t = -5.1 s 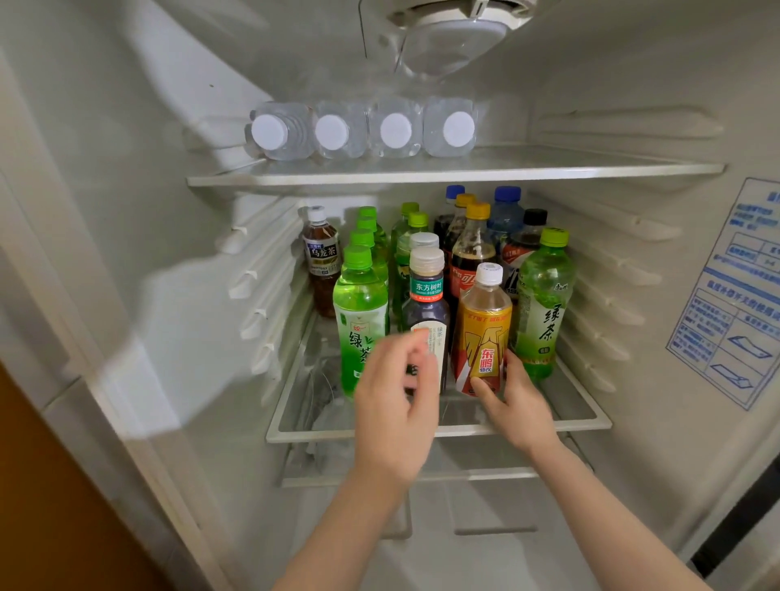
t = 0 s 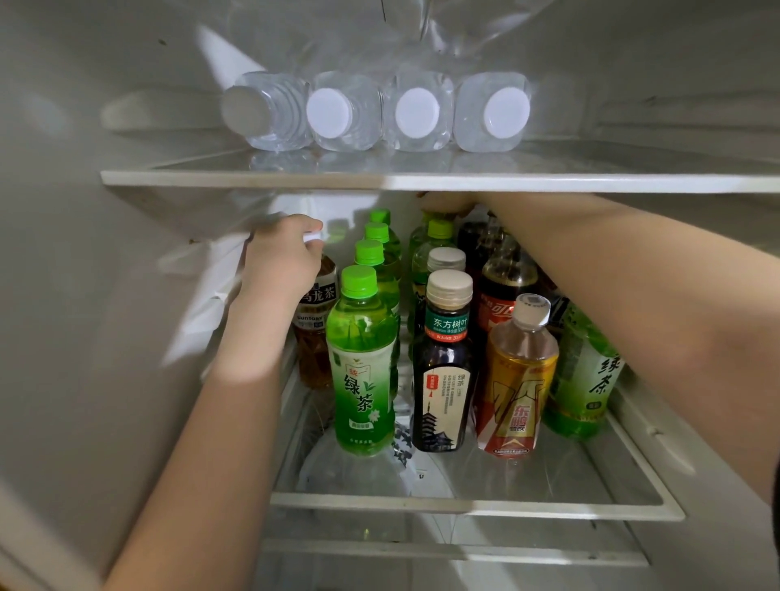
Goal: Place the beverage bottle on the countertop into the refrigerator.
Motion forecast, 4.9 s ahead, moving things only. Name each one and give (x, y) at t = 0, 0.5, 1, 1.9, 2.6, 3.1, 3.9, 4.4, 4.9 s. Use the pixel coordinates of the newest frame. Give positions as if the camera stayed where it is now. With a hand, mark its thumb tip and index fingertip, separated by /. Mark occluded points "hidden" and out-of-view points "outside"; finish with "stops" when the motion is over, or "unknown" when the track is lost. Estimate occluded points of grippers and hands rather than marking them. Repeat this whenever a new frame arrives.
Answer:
brown oolong tea bottle with white cap: (316, 317) (314, 319) (282, 369) (578, 453) (630, 393) stops
left hand: (312, 233)/(316, 217) (307, 238)/(309, 223) (257, 266)/(255, 236) (626, 346)/(605, 330) (492, 419)/(452, 379) (484, 447)/(435, 392) (475, 433)/(409, 380) (457, 432)/(401, 383) (426, 440)/(399, 398)

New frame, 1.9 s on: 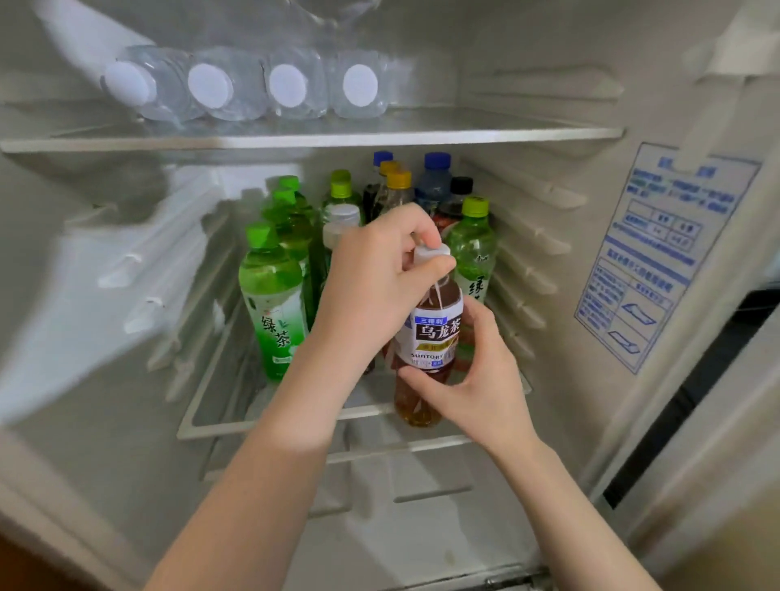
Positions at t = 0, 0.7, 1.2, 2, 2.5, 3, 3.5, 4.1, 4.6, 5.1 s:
brown oolong tea bottle with white cap: (429, 338) (483, 302) stops
left hand: (449, 256)/(435, 246) (386, 336)/(353, 310) (389, 364)/(345, 326) (381, 354)/(324, 319) (367, 357)/(318, 324) (339, 363)/(315, 334) (357, 355)/(325, 326) (307, 350)/(243, 326) (309, 354)/(259, 323) (309, 352)/(238, 325)
right hand: (401, 371)/(445, 292) (459, 315)/(503, 263) (463, 318)/(503, 264) (398, 362)/(429, 322) (388, 354)/(431, 322) (391, 356)/(436, 323) (394, 356)/(439, 323) (399, 386)/(439, 343) (401, 395)/(420, 366) (402, 396)/(414, 369)

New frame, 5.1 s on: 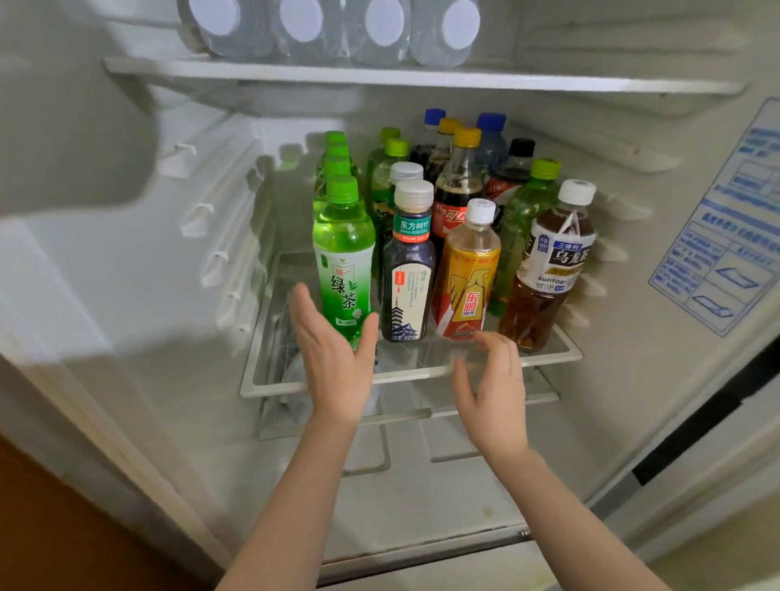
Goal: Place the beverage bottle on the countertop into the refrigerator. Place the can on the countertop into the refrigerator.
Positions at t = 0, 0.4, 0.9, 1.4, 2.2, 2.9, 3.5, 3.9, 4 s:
left hand: (370, 314)/(297, 285) (524, 396)/(504, 364) outside unknown
right hand: (460, 360)/(472, 334) (618, 493)/(620, 461) unknown

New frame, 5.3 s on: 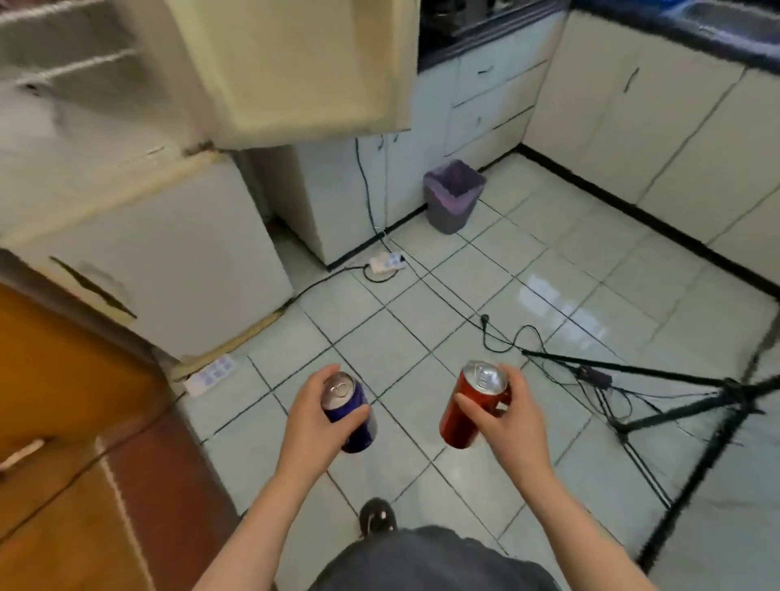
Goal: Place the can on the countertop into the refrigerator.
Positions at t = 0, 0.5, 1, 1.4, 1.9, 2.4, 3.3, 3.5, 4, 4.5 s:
blue Pepsi can: (347, 412) (179, 289) (52, 169) outside outside outside outside stops
tall red Coca-Cola can: (472, 405) (276, 241) (138, 136) (59, 66) outside outside outside outside outside outside
left hand: (368, 410)/(343, 364) (200, 290)/(162, 266) (83, 189)/(29, 164) outside outside outside outside outside outside outside
right hand: (454, 402)/(489, 366) (255, 237)/(263, 202) (113, 128)/(114, 91) (22, 51)/(33, 18) outside outside outside outside outside outside

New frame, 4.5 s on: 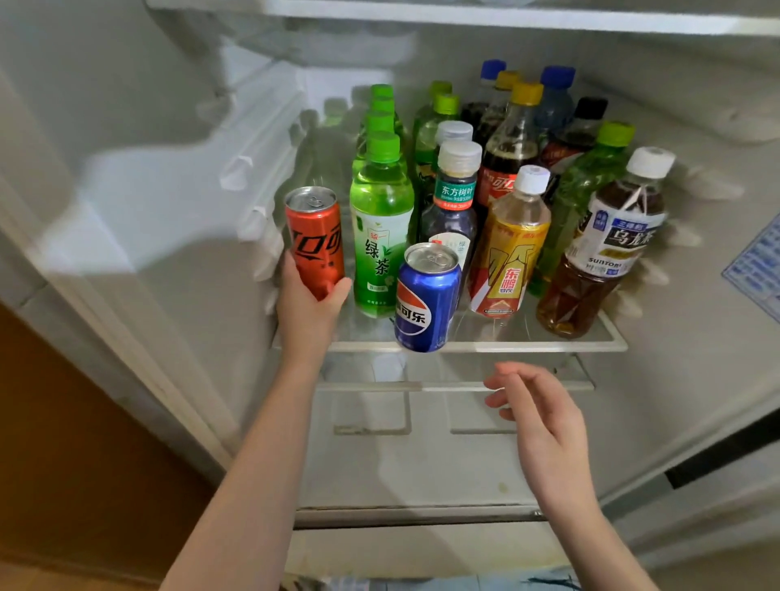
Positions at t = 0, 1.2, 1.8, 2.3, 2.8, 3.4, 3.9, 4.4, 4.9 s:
left hand: (346, 282)/(308, 243) outside unknown
right hand: (503, 373)/(492, 368) outside unknown

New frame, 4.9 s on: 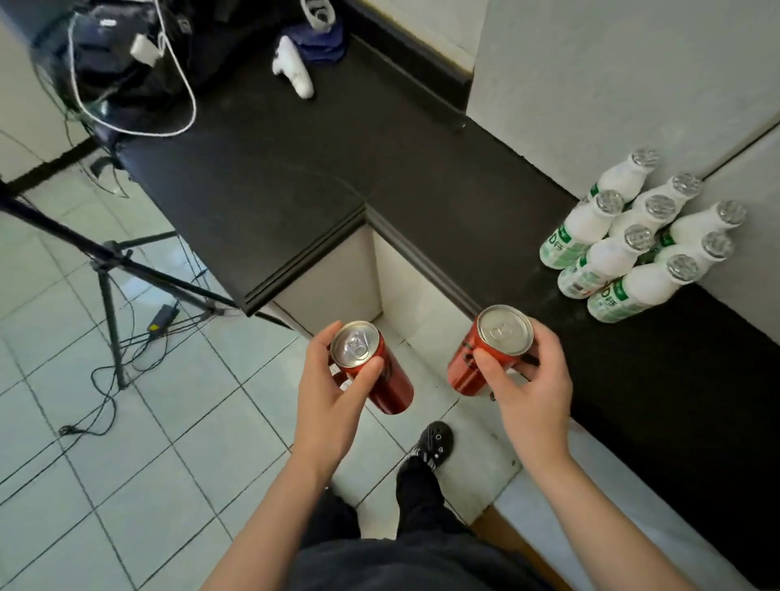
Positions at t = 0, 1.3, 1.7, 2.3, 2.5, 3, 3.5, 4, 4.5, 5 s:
tall red Coca-Cola can: (372, 367) outside hidden hidden hidden hidden hidden hidden hidden hidden
tall red Coca-Cola can: (490, 350) outside hidden hidden hidden hidden hidden hidden hidden hidden
left hand: (378, 361)/(350, 325) outside unknown
right hand: (478, 356)/(508, 315) outside unknown

